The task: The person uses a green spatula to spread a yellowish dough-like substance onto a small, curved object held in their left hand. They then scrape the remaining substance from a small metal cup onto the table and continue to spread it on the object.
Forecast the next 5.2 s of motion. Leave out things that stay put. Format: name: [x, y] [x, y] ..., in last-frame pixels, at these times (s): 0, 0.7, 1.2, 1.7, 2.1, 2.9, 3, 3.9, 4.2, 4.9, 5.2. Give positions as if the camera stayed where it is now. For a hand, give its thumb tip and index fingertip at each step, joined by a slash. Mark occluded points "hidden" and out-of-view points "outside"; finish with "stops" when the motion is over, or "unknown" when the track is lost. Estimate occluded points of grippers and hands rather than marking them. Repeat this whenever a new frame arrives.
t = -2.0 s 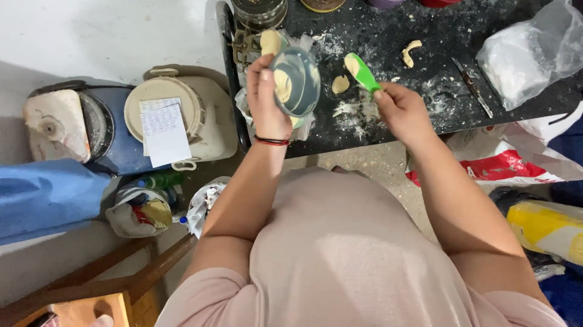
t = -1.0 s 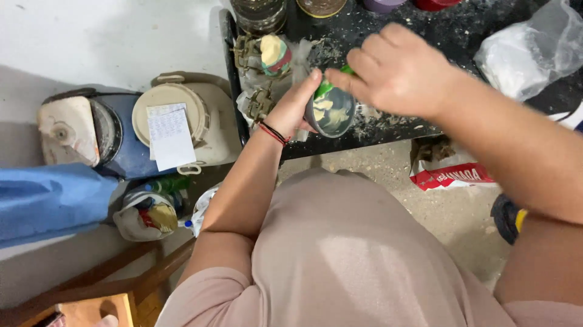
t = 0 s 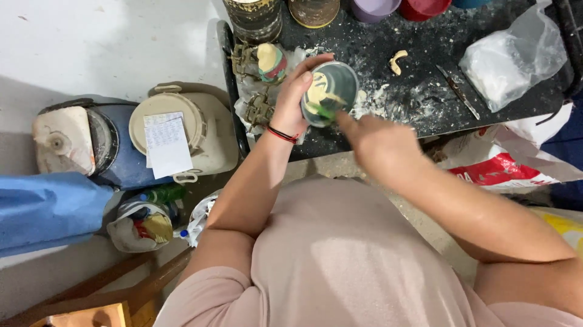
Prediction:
small grey-blue mixing cup: [329, 94] [331, 88] [329, 87] [327, 87] [327, 87] [323, 88] [315, 82] [281, 95] [286, 90] [324, 90] [319, 93]
green spatula: [329, 110] [325, 100] [327, 94] [328, 95] [332, 95] [318, 113] [318, 111] [349, 88] [356, 83] [359, 78] [330, 118]
left hand: [314, 76]/[329, 60] [317, 76]/[327, 55] [315, 73]/[323, 53] [314, 72]/[321, 52] [317, 73]/[322, 52] [288, 86]/[315, 58] [281, 81]/[300, 53] [253, 91]/[263, 71] [259, 83]/[268, 66] [322, 82]/[320, 60] [308, 92]/[313, 63]
right hand: [370, 143]/[340, 112] [356, 119]/[337, 99] [360, 114]/[340, 95] [362, 114]/[341, 95] [368, 101]/[351, 88] [330, 134]/[316, 127] [335, 131]/[320, 132] [383, 94]/[360, 81] [372, 96]/[364, 79] [390, 78]/[378, 68] [342, 138]/[342, 119]

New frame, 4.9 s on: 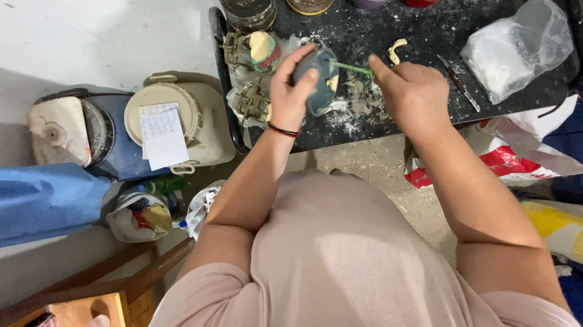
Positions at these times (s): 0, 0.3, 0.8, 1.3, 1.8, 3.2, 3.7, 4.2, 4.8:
small grey-blue mixing cup: [317, 81] [309, 84] [271, 73] [270, 98] [274, 99] [310, 97] [308, 91] [314, 82] [307, 83]
green spatula: [353, 68] [323, 110] [344, 74] [345, 79] [343, 94] [314, 91] [318, 114] [327, 86] [340, 79]
left hand: [314, 72]/[312, 49] [297, 83]/[303, 53] [241, 73]/[243, 50] [228, 87]/[249, 70] [237, 86]/[256, 68] [294, 74]/[314, 68] [299, 77]/[310, 57] [287, 56]/[307, 52] [306, 81]/[305, 53]
right hand: [385, 68]/[373, 58] [336, 130]/[336, 111] [358, 91]/[352, 97] [364, 89]/[361, 79] [363, 97]/[353, 90] [330, 79]/[319, 81] [329, 135]/[329, 119] [363, 91]/[348, 74] [361, 94]/[359, 72]

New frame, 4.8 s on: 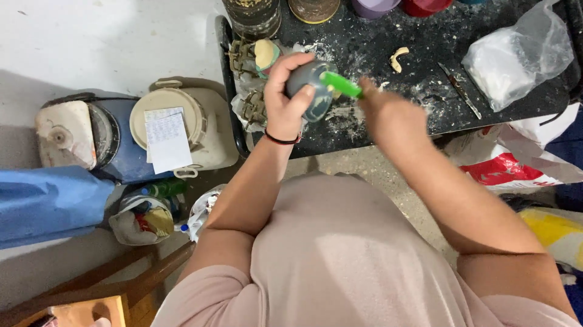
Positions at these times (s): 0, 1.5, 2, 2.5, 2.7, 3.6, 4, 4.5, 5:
small grey-blue mixing cup: [312, 89] [315, 118] [313, 97] [315, 89] [306, 91] [277, 83] [269, 103] [293, 98] [413, 102]
green spatula: [343, 85] [315, 97] [322, 116] [336, 97] [349, 104] [336, 99] [346, 89] [363, 83] [444, 109]
left hand: [311, 87]/[310, 60] [291, 71]/[320, 108] [311, 78]/[316, 65] [290, 64]/[307, 56] [283, 67]/[298, 65] [265, 88]/[259, 60] [243, 98]/[251, 85] [263, 92]/[273, 80] [393, 105]/[379, 93]
right hand: [364, 99]/[362, 79] [310, 95]/[329, 95] [338, 132]/[334, 117] [361, 109]/[352, 91] [376, 106]/[357, 99] [350, 115]/[346, 125] [361, 99]/[359, 88] [375, 102]/[370, 96] [450, 122]/[445, 115]

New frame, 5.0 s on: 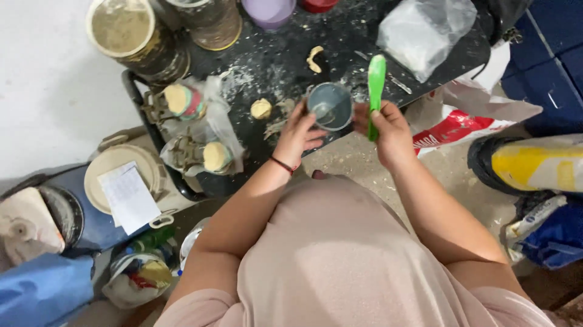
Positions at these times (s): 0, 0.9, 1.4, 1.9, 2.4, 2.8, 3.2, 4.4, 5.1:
small grey-blue mixing cup: [330, 106] [372, 76] stops
green spatula: [375, 93] [371, 69] [377, 71] [376, 68] [388, 67] stops
curved pink and cream denture: [313, 59] [313, 59] [316, 59] [321, 50] [313, 86] [267, 119] [241, 133] [262, 108] [265, 115]
left hand: [314, 112]/[304, 100] [322, 93]/[317, 70] [302, 68]/[311, 66] [321, 59]/[321, 53] [309, 100]/[307, 87] [264, 127]/[267, 113] [242, 138]/[241, 127] [245, 201]/[235, 176] [251, 202]/[242, 177]
right hand: [374, 112]/[369, 105] [398, 74]/[395, 53] [401, 87]/[398, 75] [407, 86]/[402, 71] [344, 78]/[340, 72] [272, 104]/[275, 107] [247, 112]/[249, 120] [277, 115]/[270, 108] [281, 124]/[274, 114]

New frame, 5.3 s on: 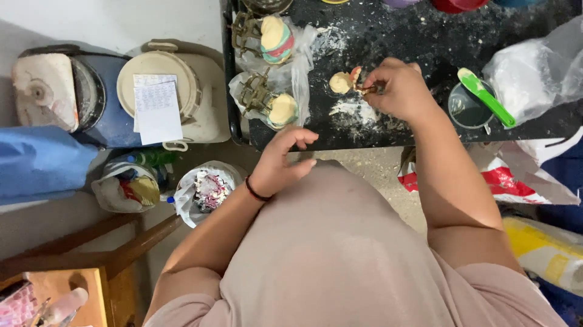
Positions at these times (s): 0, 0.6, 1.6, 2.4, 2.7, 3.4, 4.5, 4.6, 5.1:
green spatula: [486, 97] [486, 97] hidden [426, 91] [368, 94] [366, 93] [363, 91] [362, 91] [363, 99]
curved pink and cream denture: [360, 84] [373, 123] [376, 116] [315, 90] [312, 99] [313, 108] [317, 112] stops
left hand: [312, 160]/[315, 140] [357, 119]/[377, 113] [362, 118]/[355, 107] [306, 103]/[305, 99] [296, 115]/[297, 111] [296, 124]/[295, 121] [299, 127]/[300, 123] stops
right hand: [367, 100]/[366, 89] [392, 132]/[381, 129] [405, 123]/[380, 89] [434, 109]/[443, 90] [379, 103]/[382, 90] [375, 104]/[379, 91] [369, 100]/[373, 89] [367, 101]/[372, 89] [372, 109]/[374, 94]

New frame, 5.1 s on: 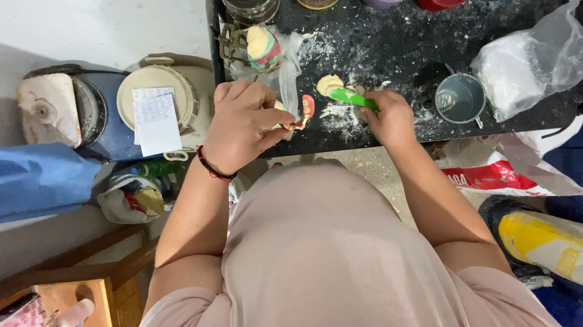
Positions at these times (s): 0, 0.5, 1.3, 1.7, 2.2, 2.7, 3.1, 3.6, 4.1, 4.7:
green spatula: [354, 99] [362, 93] [349, 97] [361, 93] [358, 91] [383, 87] [417, 98] [417, 98] [405, 96] [404, 97]
curved pink and cream denture: [304, 114] [306, 113] [304, 113] [307, 113] [307, 113] [328, 88] [333, 86] stops
left hand: [287, 127]/[289, 125] [290, 128]/[289, 126] [288, 127]/[288, 125] [290, 128]/[291, 126] [290, 129]/[291, 127] [315, 101]/[313, 93] [319, 95]/[325, 89] [319, 95]/[322, 89] [319, 91]/[324, 80] [319, 84]/[316, 86]
right hand: [364, 107]/[366, 93] [370, 104]/[375, 90] [358, 106]/[360, 94] [371, 104]/[374, 91] [365, 100]/[369, 89] [395, 97]/[388, 100] [427, 114]/[419, 115] [425, 116]/[417, 118] [414, 115]/[407, 112] [413, 117]/[406, 120]

